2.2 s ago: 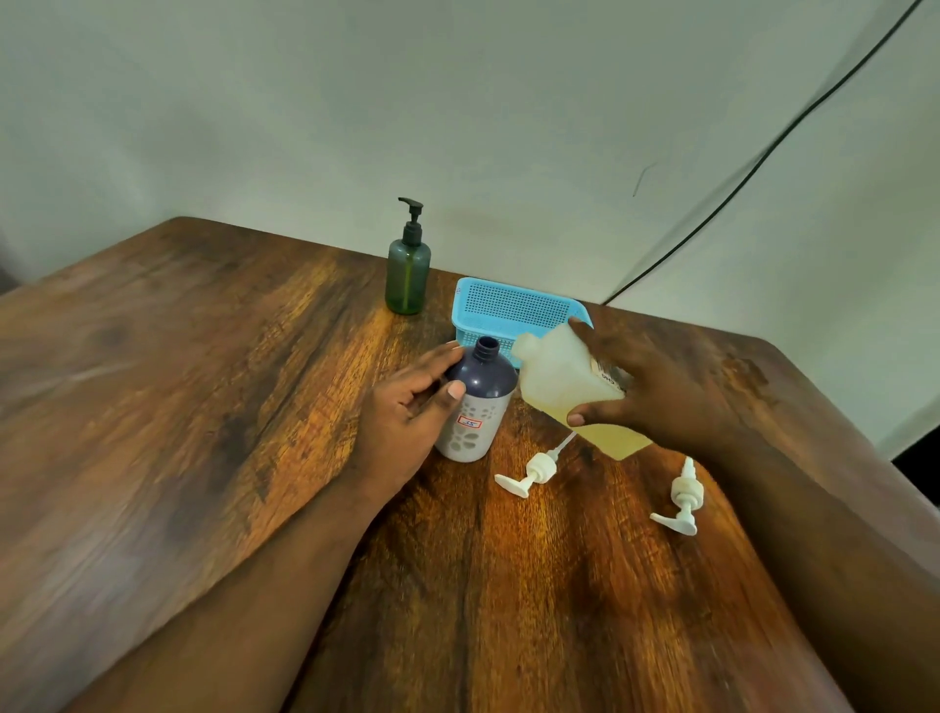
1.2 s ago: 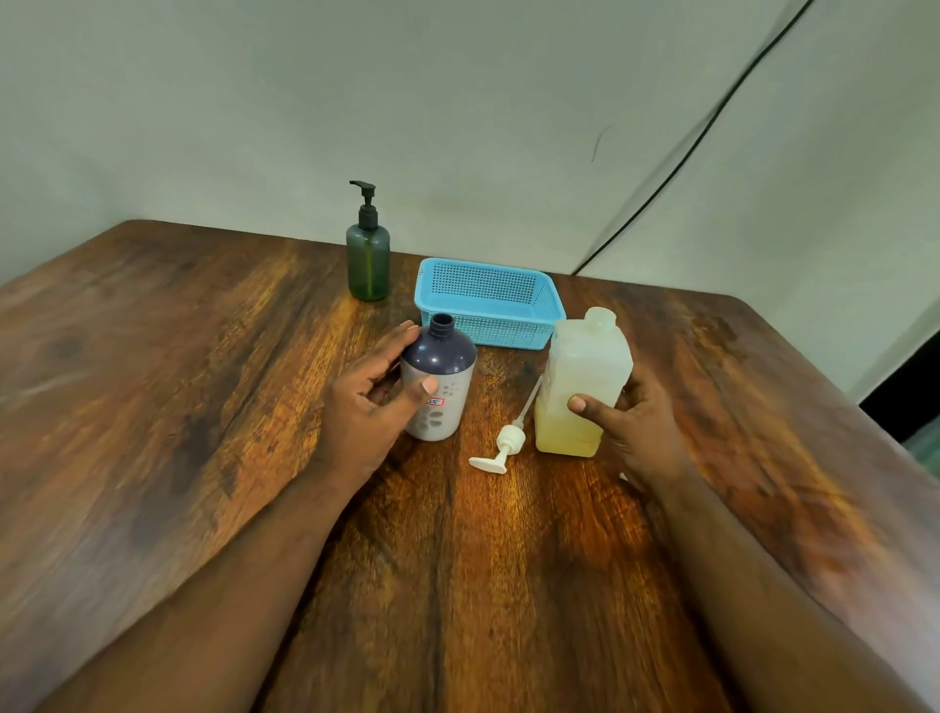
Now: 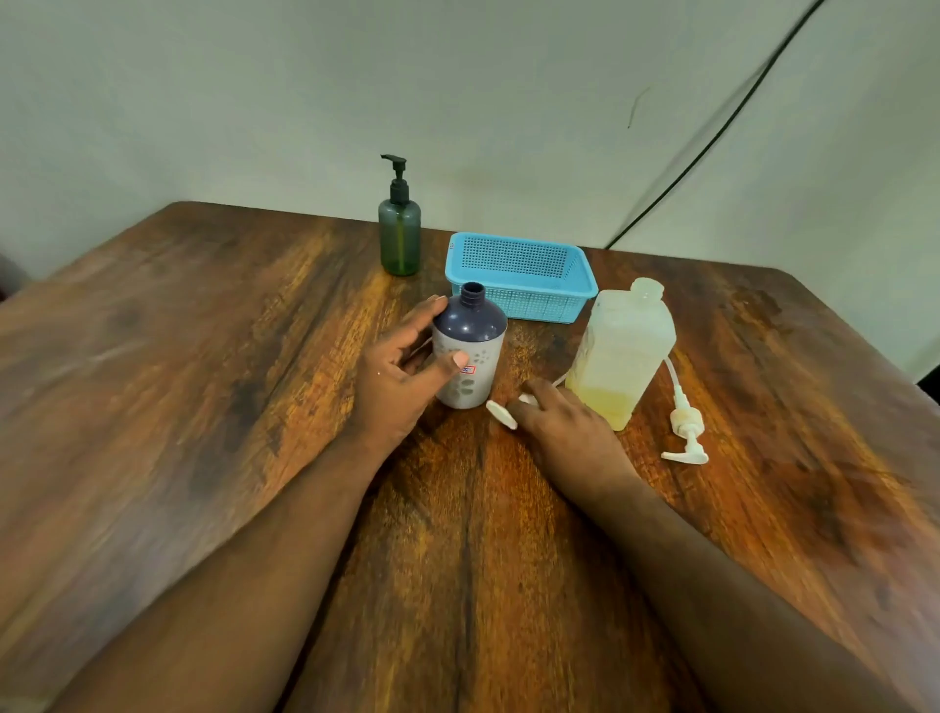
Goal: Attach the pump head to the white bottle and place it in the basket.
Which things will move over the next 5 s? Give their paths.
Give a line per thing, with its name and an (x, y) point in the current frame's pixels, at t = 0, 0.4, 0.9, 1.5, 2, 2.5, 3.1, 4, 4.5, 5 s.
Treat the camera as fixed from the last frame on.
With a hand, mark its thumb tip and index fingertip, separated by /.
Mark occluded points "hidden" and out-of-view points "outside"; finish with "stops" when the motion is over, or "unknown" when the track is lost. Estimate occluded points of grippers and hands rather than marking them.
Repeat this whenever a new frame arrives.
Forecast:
white pump head: (526, 401) (572, 268) (569, 228) (483, 253) (473, 285) (476, 284) (476, 284) (481, 286) stops
left hand: (460, 358)/(435, 299) (462, 356)/(436, 299) (462, 356)/(437, 299) (462, 357)/(439, 299) (462, 353)/(440, 296) (462, 351)/(440, 296) (463, 349)/(441, 295) (477, 364)/(433, 285) (483, 372)/(455, 304) (496, 379)/(460, 301)
right hand: (520, 424)/(503, 392) (589, 267)/(586, 245) (598, 215)/(594, 197) (489, 229)/(479, 228) (475, 274)/(470, 277) (460, 290)/(474, 272) (466, 296)/(479, 272) (461, 297)/(478, 254) (468, 311)/(468, 288) (457, 308)/(464, 285)

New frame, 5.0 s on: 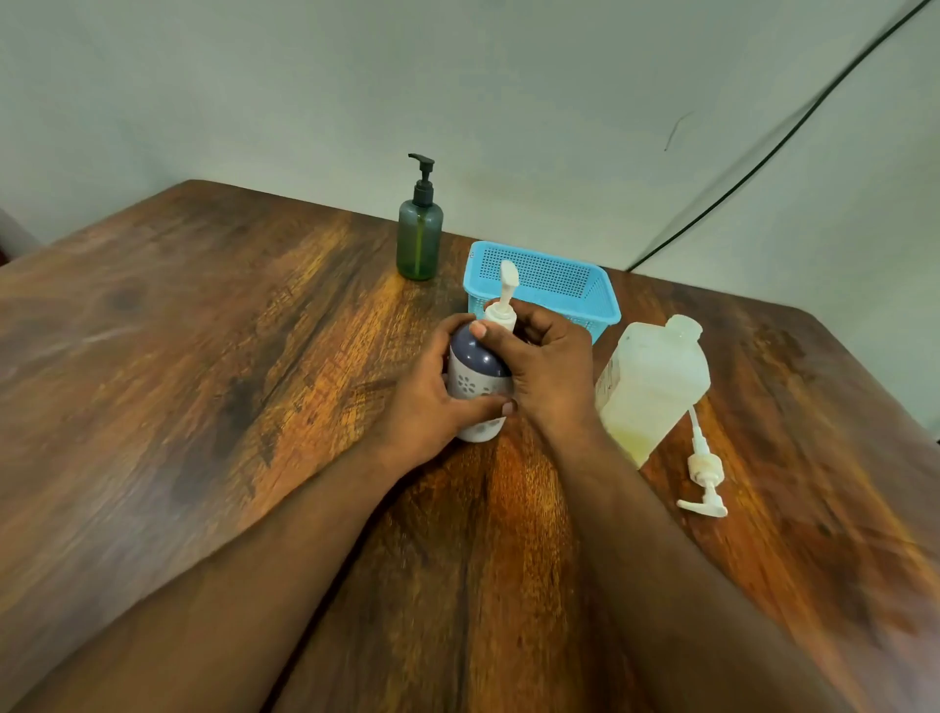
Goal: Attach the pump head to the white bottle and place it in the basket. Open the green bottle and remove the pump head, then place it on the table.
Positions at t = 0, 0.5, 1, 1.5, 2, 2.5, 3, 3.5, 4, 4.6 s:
white bottle with navy top: (479, 381) (485, 388) (472, 384) (528, 266) (586, 243) (582, 277) stops
white pump head: (501, 312) (502, 320) (492, 317) (553, 188) (614, 192) (601, 230) stops
green translucent bottle: (419, 240) (419, 240) (419, 240) (419, 240) (419, 240) (419, 240) (419, 240) (419, 240) (415, 239) (403, 221)
dark green pump head with yellow tube: (423, 190) (423, 190) (423, 190) (423, 190) (423, 190) (423, 190) (423, 190) (423, 190) (423, 189) (417, 162)
left hand: (511, 406)/(480, 319) (501, 420)/(489, 331) (512, 404)/(476, 326) (558, 297)/(499, 173) (535, 326)/(537, 261) (521, 349)/(518, 311) (536, 339)/(544, 288) (467, 283)/(456, 245) (410, 345)/(377, 287) (409, 309)/(385, 285)
right hand: (478, 327)/(487, 304) (485, 341)/(482, 306) (466, 327)/(473, 304) (531, 243)/(534, 177) (587, 219)/(605, 189) (570, 247)/(597, 234) (586, 274)/(605, 261) (490, 245)/(514, 219) (400, 216)/(427, 200) (369, 193)/(412, 164)

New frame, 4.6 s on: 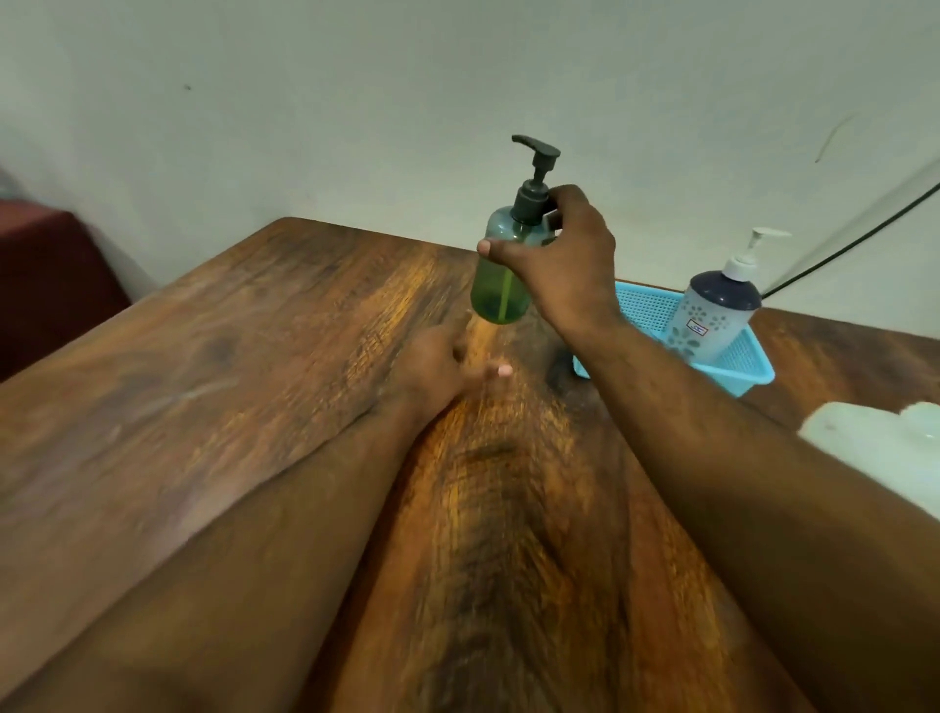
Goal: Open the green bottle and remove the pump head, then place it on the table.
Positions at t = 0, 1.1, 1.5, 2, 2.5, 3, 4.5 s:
green translucent bottle: (508, 265) (594, 462) (593, 460) (590, 461) (590, 460) (593, 461) (597, 455)
dark green pump head with yellow tube: (530, 200) (634, 398) (634, 397) (628, 398) (620, 400) (622, 400) outside
left hand: (512, 364)/(481, 333) (612, 509)/(590, 402) (613, 513)/(594, 405) (613, 513)/(589, 409) (616, 518)/(593, 410) (615, 517)/(596, 405) (612, 512)/(596, 404)
right hand: (478, 240)/(526, 203) (619, 419)/(644, 390) (637, 420)/(653, 366) (623, 423)/(657, 367) (650, 420)/(674, 363) (656, 418)/(687, 356) (894, 415)/outside

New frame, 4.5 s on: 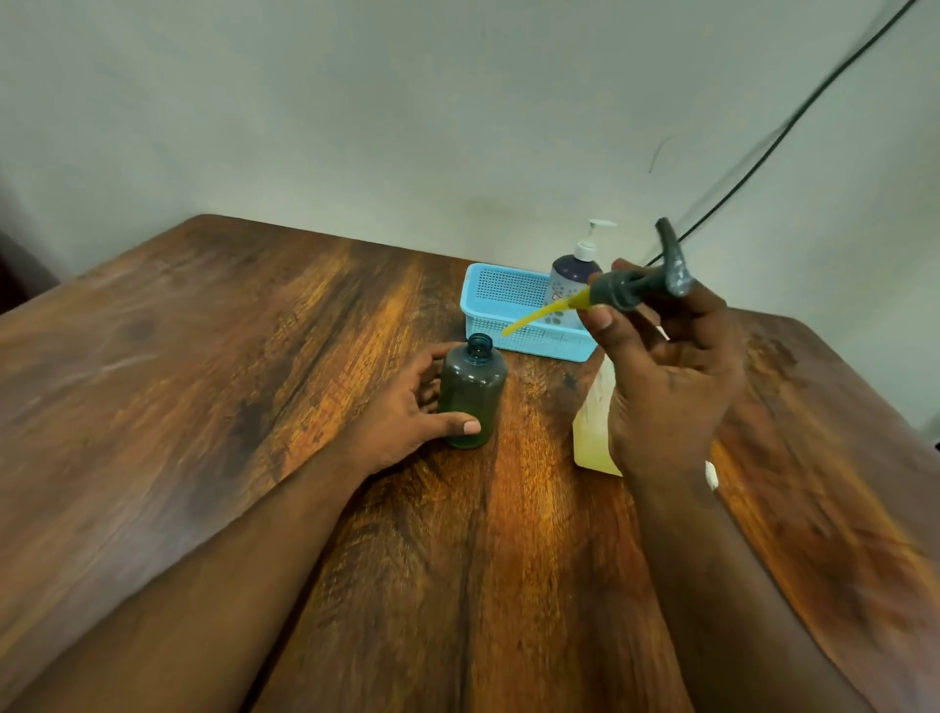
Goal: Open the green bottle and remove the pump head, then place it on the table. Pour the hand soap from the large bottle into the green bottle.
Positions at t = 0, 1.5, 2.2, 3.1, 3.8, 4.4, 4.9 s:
large translucent soap bottle: (599, 416) (637, 408) (582, 347) (560, 343) (560, 337) stops
dark green pump head with yellow tube: (617, 290) (522, 465) stops
right hand: (593, 314)/(645, 267) (617, 426)/(694, 409) (568, 373)/(597, 299) (563, 371)/(540, 282) (568, 363)/(538, 268) (570, 359)/(537, 267) (569, 355)/(537, 263)

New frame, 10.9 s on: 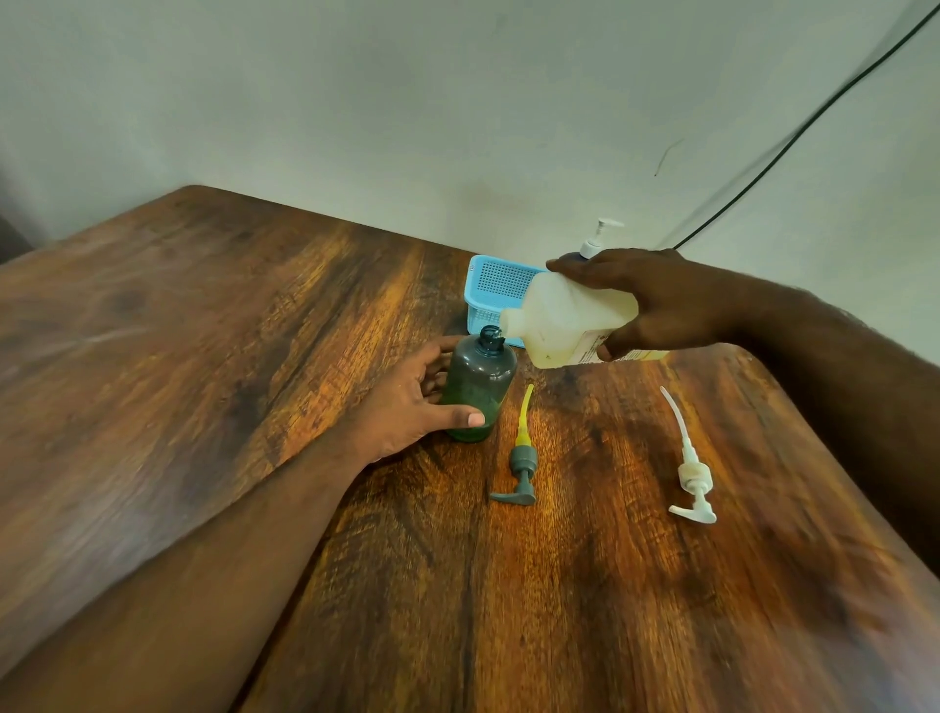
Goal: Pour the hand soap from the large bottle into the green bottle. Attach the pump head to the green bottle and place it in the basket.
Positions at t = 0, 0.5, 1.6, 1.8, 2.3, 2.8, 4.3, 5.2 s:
large translucent soap bottle: (580, 319) (580, 319) (581, 317) (581, 317) (581, 317) (582, 317) (584, 320) (608, 378)
left hand: (480, 422)/(471, 344) (480, 422)/(469, 343) (480, 421)/(471, 343) (480, 422)/(471, 341) (465, 369)/(475, 343) (466, 373)/(475, 341) (468, 372)/(476, 341) (469, 387)/(471, 345)
right hand: (585, 352)/(547, 255) (588, 346)/(548, 254) (586, 344)/(546, 253) (587, 343)/(546, 251) (587, 342)/(545, 253) (587, 341)/(546, 251) (588, 347)/(552, 253) (590, 402)/(638, 351)

